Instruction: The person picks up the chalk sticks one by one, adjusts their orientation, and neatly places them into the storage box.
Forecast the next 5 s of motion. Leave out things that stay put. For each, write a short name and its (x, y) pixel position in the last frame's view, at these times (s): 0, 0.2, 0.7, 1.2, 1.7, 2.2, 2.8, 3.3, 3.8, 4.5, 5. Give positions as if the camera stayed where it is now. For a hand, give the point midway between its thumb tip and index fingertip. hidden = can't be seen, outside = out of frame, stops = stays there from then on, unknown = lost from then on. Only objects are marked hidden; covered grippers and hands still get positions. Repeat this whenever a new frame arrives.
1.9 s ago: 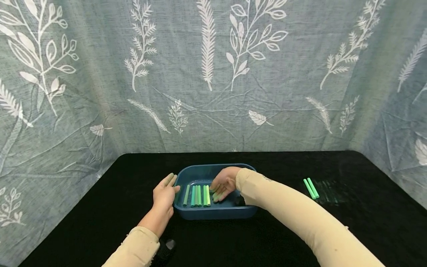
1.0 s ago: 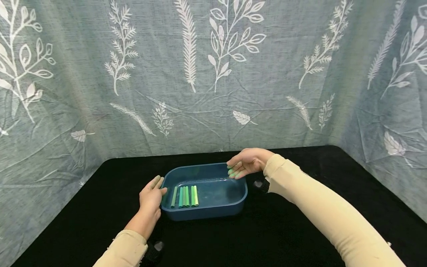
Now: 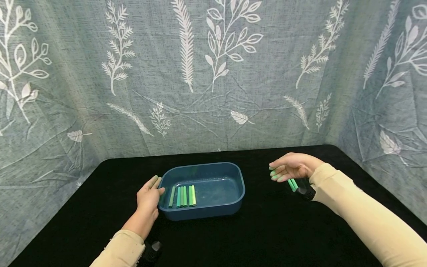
green chalk stick: (294, 181) (294, 181) (294, 181) (294, 181) (294, 182) (294, 182) (294, 176) (287, 177) (274, 174) (248, 166) (230, 165)
right hand: (259, 167) (266, 168) (280, 173) (282, 178) (283, 180) (284, 180) (282, 176) (275, 176) (263, 172) (239, 166) (222, 163)

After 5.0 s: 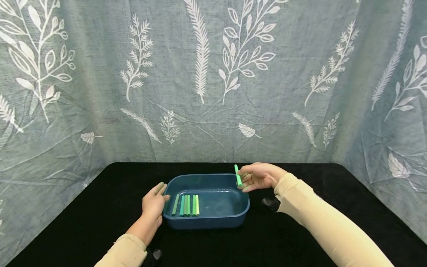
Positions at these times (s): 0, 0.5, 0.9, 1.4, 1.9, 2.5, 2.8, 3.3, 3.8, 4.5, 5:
green chalk stick: (238, 176) (228, 177) (218, 181) (206, 197) (204, 201) (204, 207) stops
right hand: (229, 173) (218, 176) (209, 180) (199, 195) (197, 199) (198, 198) (204, 187) (226, 173) (247, 176) (266, 177) (280, 185)

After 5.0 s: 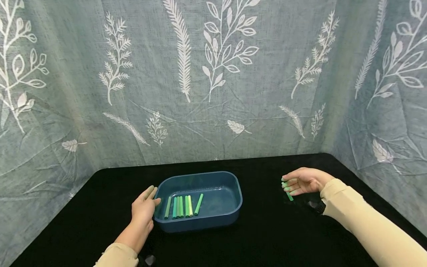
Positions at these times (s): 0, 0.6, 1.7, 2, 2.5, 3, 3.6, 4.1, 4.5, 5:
green chalk stick: (288, 194) (288, 194) (290, 192) (292, 192) (295, 191) (288, 187) (268, 179) (253, 174) (236, 169) (213, 178)
right hand: (271, 180) (279, 184) (276, 188) (278, 188) (281, 188) (274, 182) (256, 174) (242, 170) (227, 165) (204, 175)

